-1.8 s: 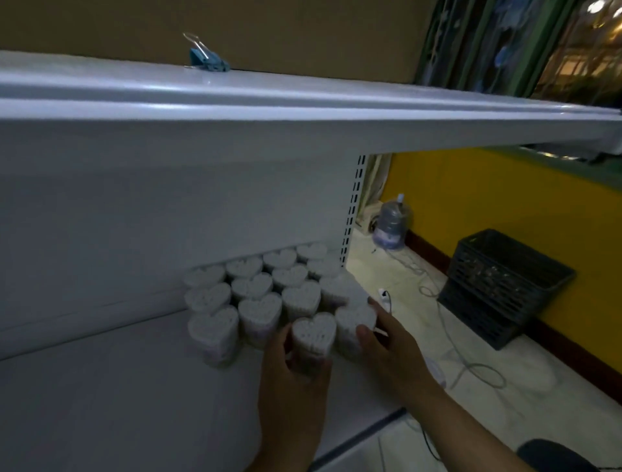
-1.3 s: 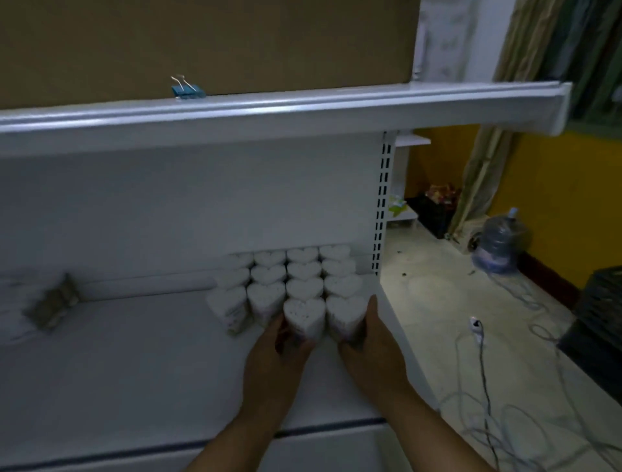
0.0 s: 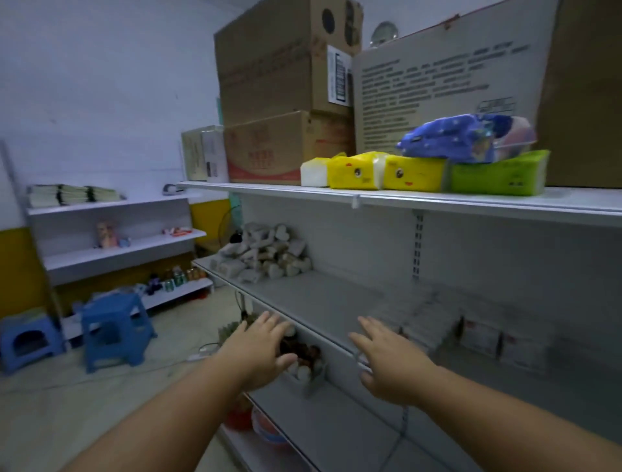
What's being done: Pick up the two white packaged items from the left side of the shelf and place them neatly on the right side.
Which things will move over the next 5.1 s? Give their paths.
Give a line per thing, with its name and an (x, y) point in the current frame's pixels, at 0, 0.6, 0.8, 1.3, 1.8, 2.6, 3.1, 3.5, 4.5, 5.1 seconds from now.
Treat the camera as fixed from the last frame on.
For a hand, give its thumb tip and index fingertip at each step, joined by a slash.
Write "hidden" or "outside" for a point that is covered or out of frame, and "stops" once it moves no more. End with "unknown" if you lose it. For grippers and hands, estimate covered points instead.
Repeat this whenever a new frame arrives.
heart-shaped cotton swab tub: hidden (274, 266) (274, 266) (278, 269) (282, 272) (324, 249) (498, 313) outside outside outside
heart-shaped cotton swab tub: hidden (290, 266) (290, 266) (288, 268) (296, 268) (356, 244) (552, 330) outside outside outside
left hand: (298, 350)/(294, 314) (262, 295)/(262, 282) (265, 286)/(267, 272) (273, 269)/(282, 264) (282, 269)/(293, 265) (322, 236)/(333, 237) (498, 322)/(508, 285) outside outside outside
right hand: (355, 363)/(345, 324) (292, 298)/(292, 282) (289, 296)/(291, 280) (286, 278)/(296, 262) (294, 270)/(301, 264) (362, 236)/(363, 239) (547, 335)/(585, 315) outside outside outside

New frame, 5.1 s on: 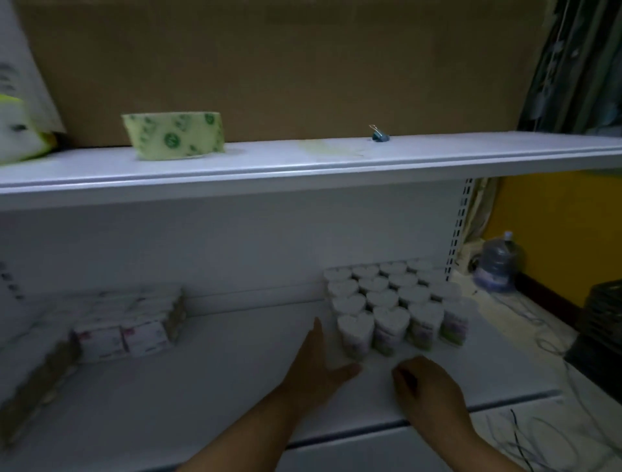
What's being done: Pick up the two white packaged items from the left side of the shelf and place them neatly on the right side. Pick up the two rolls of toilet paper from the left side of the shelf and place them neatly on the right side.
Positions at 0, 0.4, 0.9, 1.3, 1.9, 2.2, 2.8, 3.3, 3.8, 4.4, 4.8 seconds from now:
white cotton swab packet: outside outside outside outside outside outside outside outside outside (100, 346) (92, 349)
white cotton swab packet: hidden hidden outside outside outside outside outside outside outside (152, 353) (148, 345)
left hand: (365, 360)/(317, 314) outside outside outside outside outside outside outside outside (103, 325)/(119, 311) (91, 329)/(108, 314)
right hand: (395, 369)/(396, 385) (10, 390)/(24, 330) outside outside outside outside outside outside outside (164, 354)/(163, 359) (159, 344)/(165, 345)

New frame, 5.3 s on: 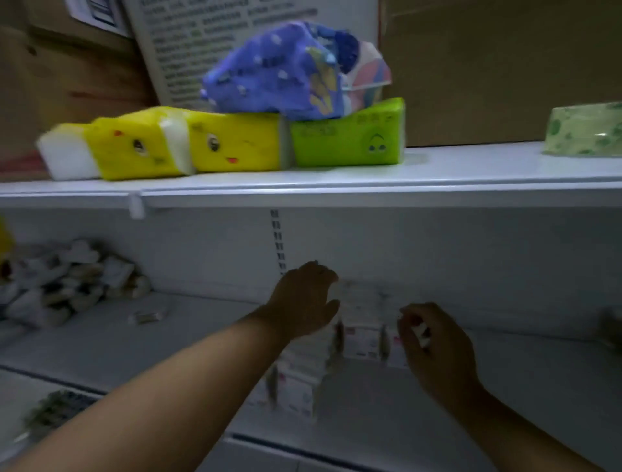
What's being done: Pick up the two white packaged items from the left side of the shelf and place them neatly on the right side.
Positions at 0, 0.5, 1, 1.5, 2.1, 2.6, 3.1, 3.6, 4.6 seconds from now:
white cotton swab packet: outside outside outside outside outside outside outside (93, 363) (375, 344)
white cotton swab packet: (7, 333) (7, 333) (7, 333) (7, 333) (7, 333) (1, 332) (45, 326) (156, 372) (438, 381)
left hand: (338, 293)/(336, 266) (71, 364)/(79, 339) (28, 360)/(38, 341) outside outside outside (8, 301)/(16, 282) (113, 358)/(112, 331) (376, 331)/(381, 316)
right hand: (400, 321)/(397, 317) (99, 367)/(110, 331) (96, 336)/(108, 317) (38, 299)/(45, 305) outside/(23, 316) outside/(7, 324) (32, 319)/(49, 310) (152, 355)/(152, 347) (437, 373)/(453, 366)

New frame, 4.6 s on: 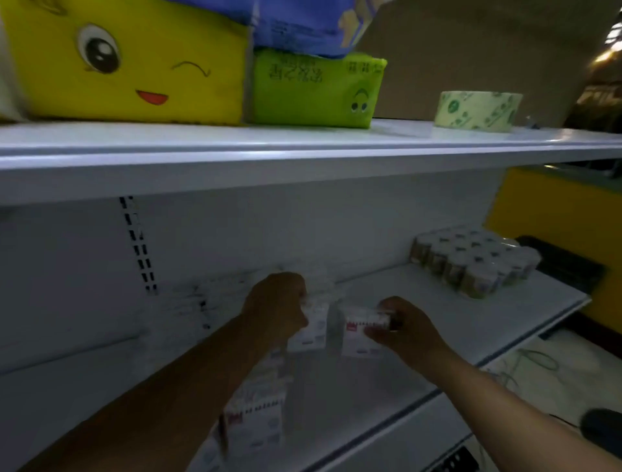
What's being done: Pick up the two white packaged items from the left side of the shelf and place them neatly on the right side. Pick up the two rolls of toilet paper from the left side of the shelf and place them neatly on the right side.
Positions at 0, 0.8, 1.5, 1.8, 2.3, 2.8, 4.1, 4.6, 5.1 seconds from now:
white cotton swab packet: (309, 326) (291, 335) hidden hidden hidden hidden hidden hidden hidden
white cotton swab packet: (363, 332) (325, 324) hidden hidden hidden hidden hidden hidden hidden
white cotton swab packet: hidden hidden hidden hidden hidden hidden hidden outside (266, 374)
white cotton swab packet: hidden hidden hidden hidden hidden hidden outside outside (350, 360)
left hand: (303, 313)/(301, 295) (288, 322)/(275, 294) outside unknown
right hand: (364, 326)/(374, 314) (331, 315)/(326, 299) outside unknown

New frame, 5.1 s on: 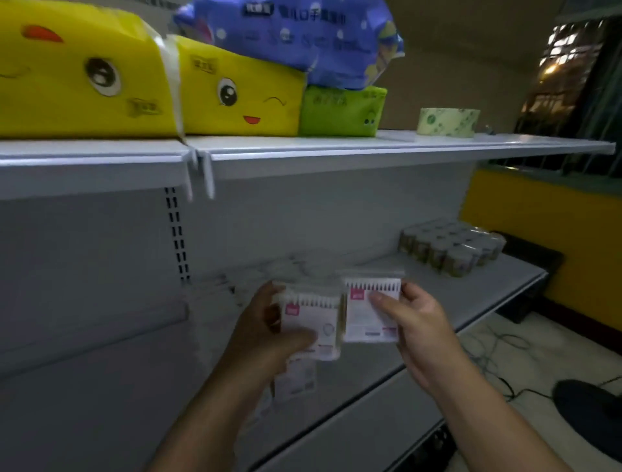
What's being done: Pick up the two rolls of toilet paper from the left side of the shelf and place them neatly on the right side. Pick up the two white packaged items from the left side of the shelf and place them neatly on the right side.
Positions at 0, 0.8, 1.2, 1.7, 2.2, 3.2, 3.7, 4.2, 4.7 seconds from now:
white cotton swab packet: (310, 324) (325, 314) (317, 322) (317, 321) hidden hidden hidden hidden hidden
white cotton swab packet: (371, 309) (361, 304) (353, 307) (340, 310) (338, 325) hidden hidden hidden hidden
left hand: (317, 338)/(304, 294) (324, 308)/(312, 286) (309, 307)/(302, 277) (309, 308)/(306, 284) (258, 304)/(229, 269) unknown
right hand: (362, 303)/(369, 286) (362, 301)/(371, 282) (356, 303)/(354, 285) (352, 314)/(333, 283) (327, 289)/(306, 268) outside outside outside outside

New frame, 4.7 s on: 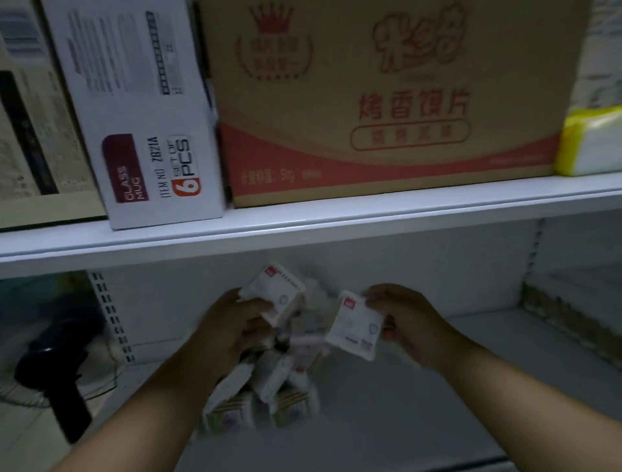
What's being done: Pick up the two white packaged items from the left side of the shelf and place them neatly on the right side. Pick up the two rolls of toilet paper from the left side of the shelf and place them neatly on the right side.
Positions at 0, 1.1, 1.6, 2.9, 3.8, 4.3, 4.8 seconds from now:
white cotton swab packet: (272, 293) outside outside hidden hidden hidden hidden
white cotton swab packet: (356, 325) outside outside hidden hidden hidden hidden
white cotton swab packet: hidden hidden hidden hidden (280, 379) (279, 362) (300, 361)
white cotton swab packet: hidden hidden hidden hidden (302, 363) (314, 366) (356, 389)
left hand: (279, 307)/(271, 296) outside outside (515, 443)/(454, 399) (285, 384)/(261, 367) (279, 357)/(275, 342) (305, 383)/(309, 366)
right hand: (365, 302)/(362, 297) outside outside (567, 396)/(511, 350) (311, 349)/(315, 367) (322, 352)/(320, 362) (372, 383)/(377, 386)

